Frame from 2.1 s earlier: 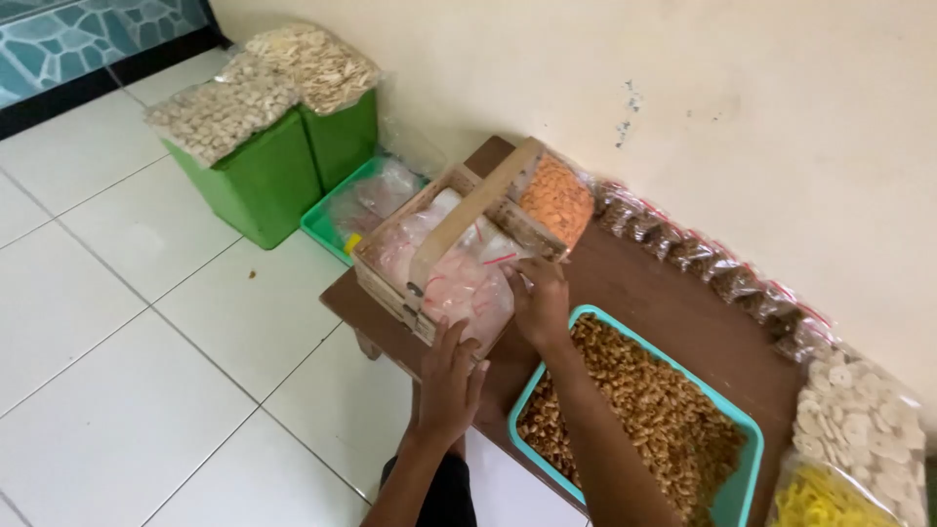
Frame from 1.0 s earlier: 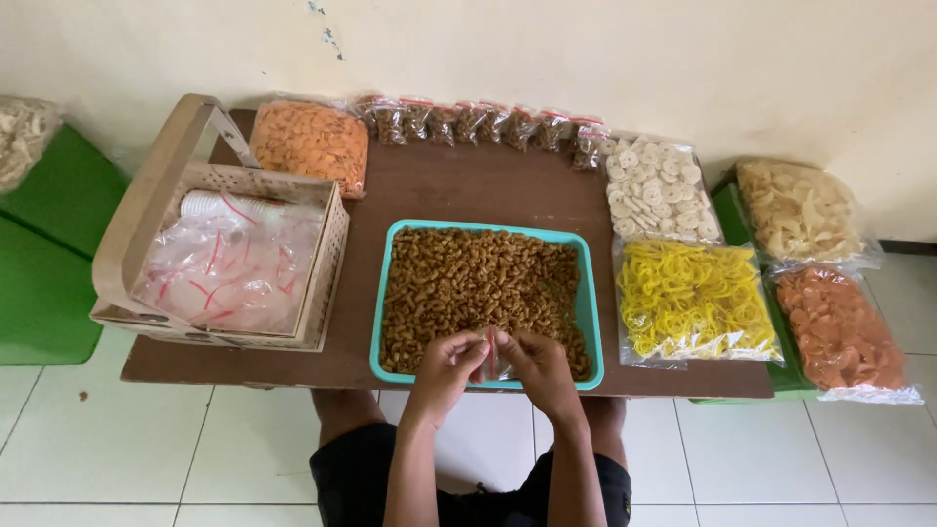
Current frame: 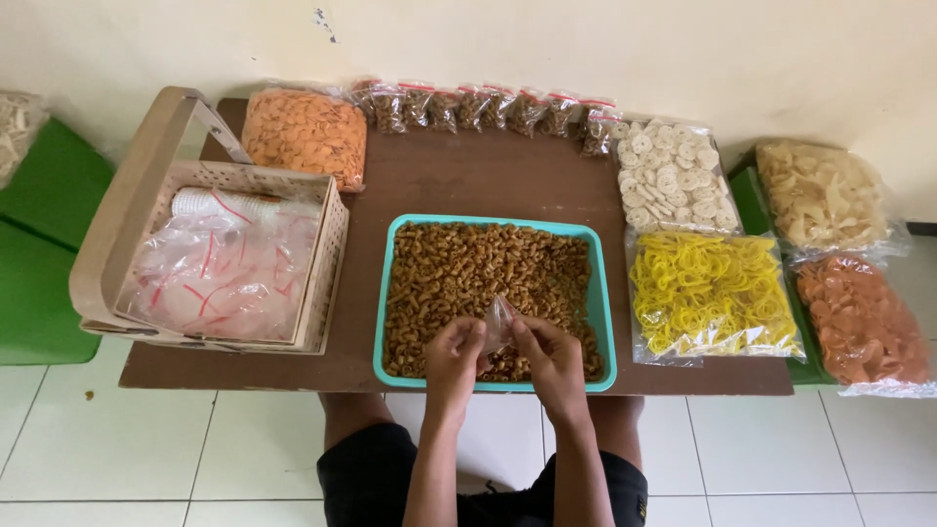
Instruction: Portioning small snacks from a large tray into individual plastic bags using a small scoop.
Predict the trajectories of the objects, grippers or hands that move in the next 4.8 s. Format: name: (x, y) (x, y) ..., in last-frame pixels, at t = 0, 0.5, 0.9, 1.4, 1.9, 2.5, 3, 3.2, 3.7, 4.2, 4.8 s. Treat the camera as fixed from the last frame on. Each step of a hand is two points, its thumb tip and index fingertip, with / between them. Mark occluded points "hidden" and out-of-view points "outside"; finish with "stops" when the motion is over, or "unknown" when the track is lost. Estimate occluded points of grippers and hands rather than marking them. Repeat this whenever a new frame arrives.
small clear plastic zip bag: (496, 324) (499, 327) (497, 325) (496, 337) (483, 326) (485, 339) (483, 342) (483, 341) (476, 335) (431, 333) (434, 335)
left hand: (482, 327)/(489, 331) (479, 331)/(473, 316) (478, 325)/(468, 318) (513, 343)/(504, 328) (515, 345)/(509, 331) (466, 316)/(470, 326) (461, 321)/(461, 329) (458, 320)/(458, 329) (438, 319)/(437, 313) (447, 322)/(446, 323) (449, 326)/(441, 318)
right hand: (518, 326)/(505, 323) (517, 329)/(519, 321) (506, 332)/(498, 339) (529, 313)/(498, 343) (523, 311)/(474, 302) (500, 313)/(468, 340) (499, 332)/(503, 336) (505, 328)/(494, 335) (520, 330)/(477, 320) (475, 344)/(432, 344) (443, 382)/(428, 372)

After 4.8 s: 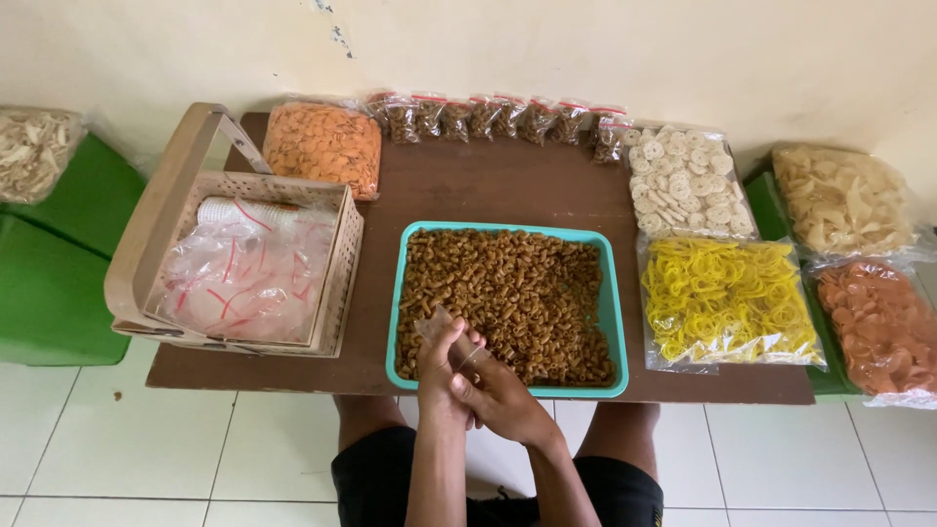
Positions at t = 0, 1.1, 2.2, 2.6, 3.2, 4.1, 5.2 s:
small clear plastic zip bag: (445, 335) (496, 335) (486, 353) (477, 344) (485, 332) (491, 334) (501, 339)
left hand: (460, 326)/(452, 319) (515, 368)/(518, 321) (520, 356)/(497, 340) (521, 353)/(482, 325) (524, 340)/(489, 313) (525, 347)/(495, 313) (534, 348)/(505, 316)
right hand: (453, 381)/(439, 371) (496, 357)/(491, 330) (533, 333)/(528, 325) (522, 327)/(543, 314) (518, 298)/(525, 311) (530, 297)/(535, 294) (527, 305)/(522, 304)

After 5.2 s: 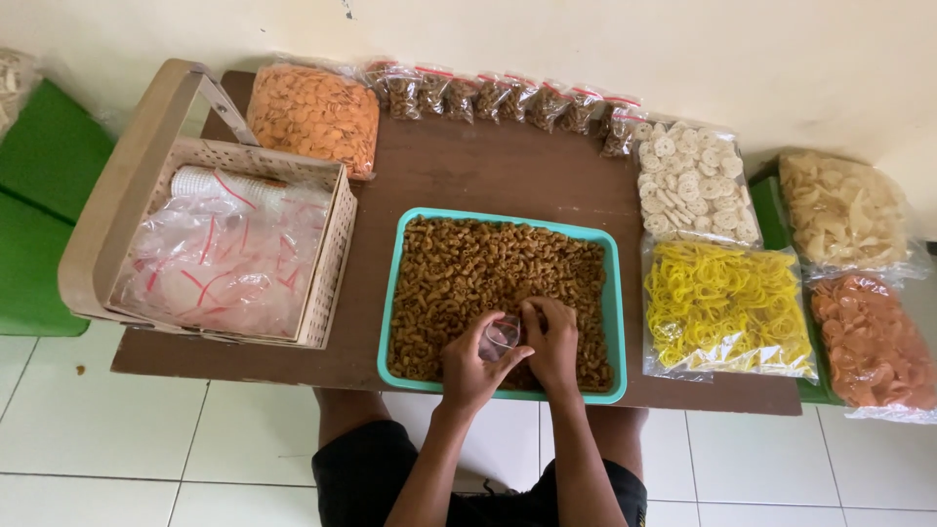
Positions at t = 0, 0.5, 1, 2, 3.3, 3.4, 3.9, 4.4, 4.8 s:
right hand: (528, 304)/(522, 302) (561, 299)/(545, 280) (512, 305)/(538, 271) (541, 304)/(511, 287) (530, 313)/(529, 304) (540, 312)/(536, 303) (523, 327)/(523, 325) (551, 327)/(563, 330) (548, 323)/(555, 318)

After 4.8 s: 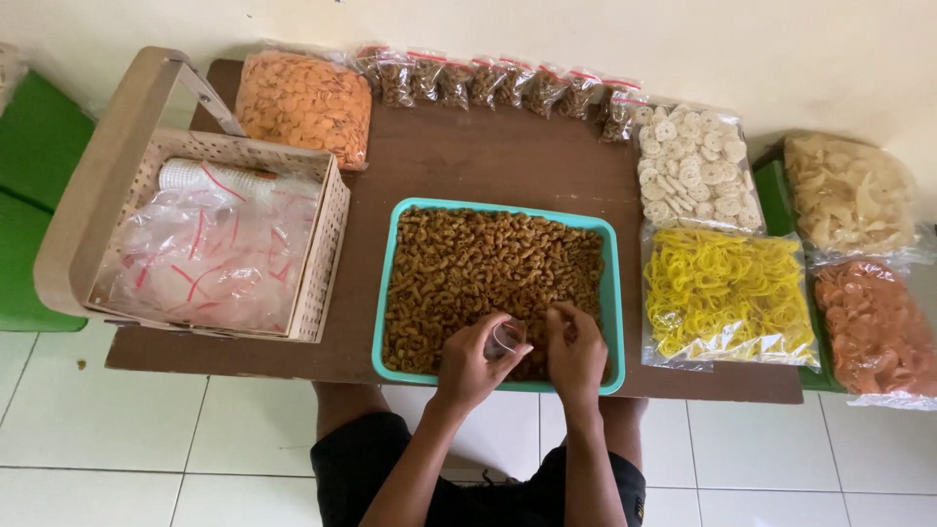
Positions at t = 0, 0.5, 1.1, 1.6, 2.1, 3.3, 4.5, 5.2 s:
left hand: (534, 344)/(516, 318) (538, 372)/(515, 319) (539, 349)/(515, 319) (533, 350)/(512, 319) (527, 346)/(505, 320) (540, 353)/(515, 320) stops
right hand: (548, 314)/(555, 309) (534, 319)/(532, 309) (532, 322)/(534, 294) (521, 329)/(524, 318) (558, 315)/(551, 309) (539, 323)/(539, 313) (528, 335)/(527, 324) (559, 317)/(564, 300)

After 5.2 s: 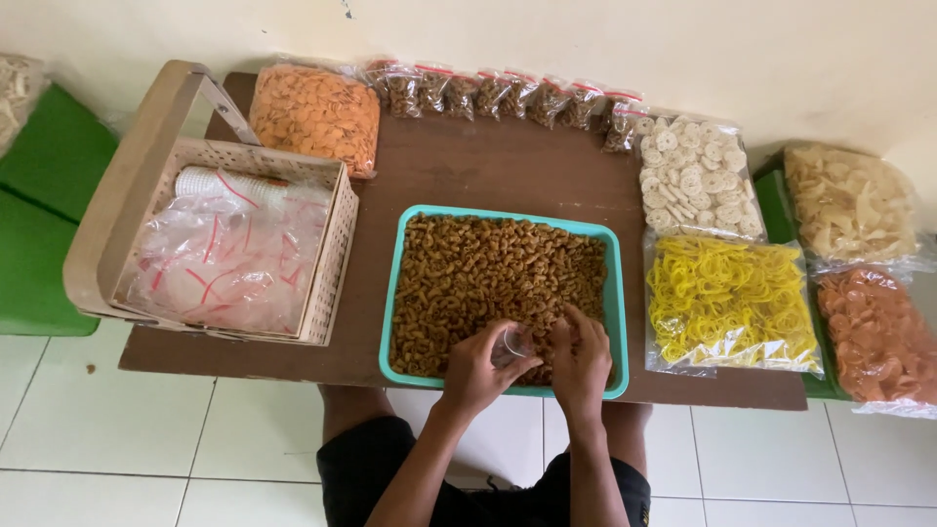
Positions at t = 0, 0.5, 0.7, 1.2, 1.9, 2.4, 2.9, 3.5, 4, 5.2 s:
right hand: (561, 322)/(566, 307) (529, 339)/(527, 330) (549, 327)/(549, 321) (555, 322)/(559, 305) (519, 306)/(519, 298) (539, 294)/(551, 274) (536, 295)/(532, 292) (553, 301)/(546, 297) (554, 299)/(567, 287) (541, 305)/(545, 297)

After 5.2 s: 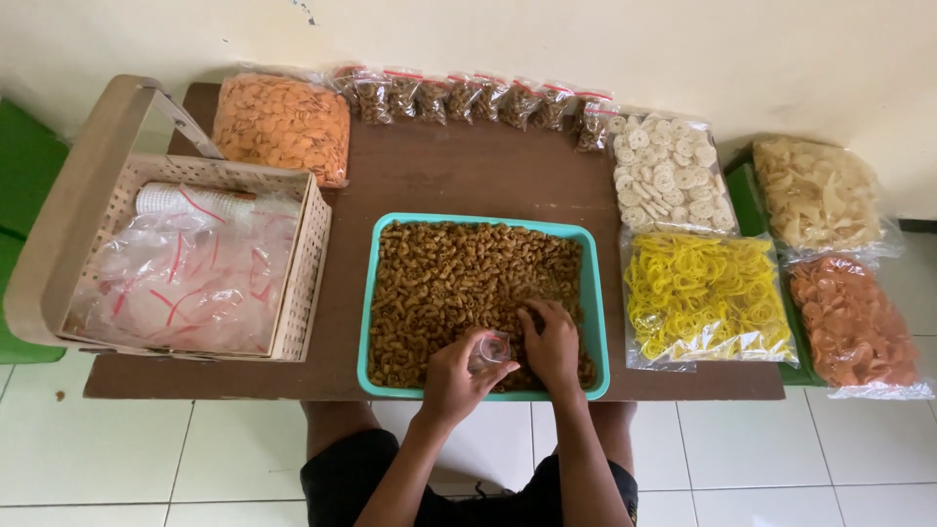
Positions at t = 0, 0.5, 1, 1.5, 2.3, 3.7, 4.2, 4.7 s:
right hand: (521, 311)/(526, 302) (547, 309)/(537, 301) (536, 318)/(557, 306) (516, 310)/(514, 305) (529, 310)/(527, 302) (542, 315)/(555, 300) (523, 322)/(526, 315) (497, 342)/(492, 329)

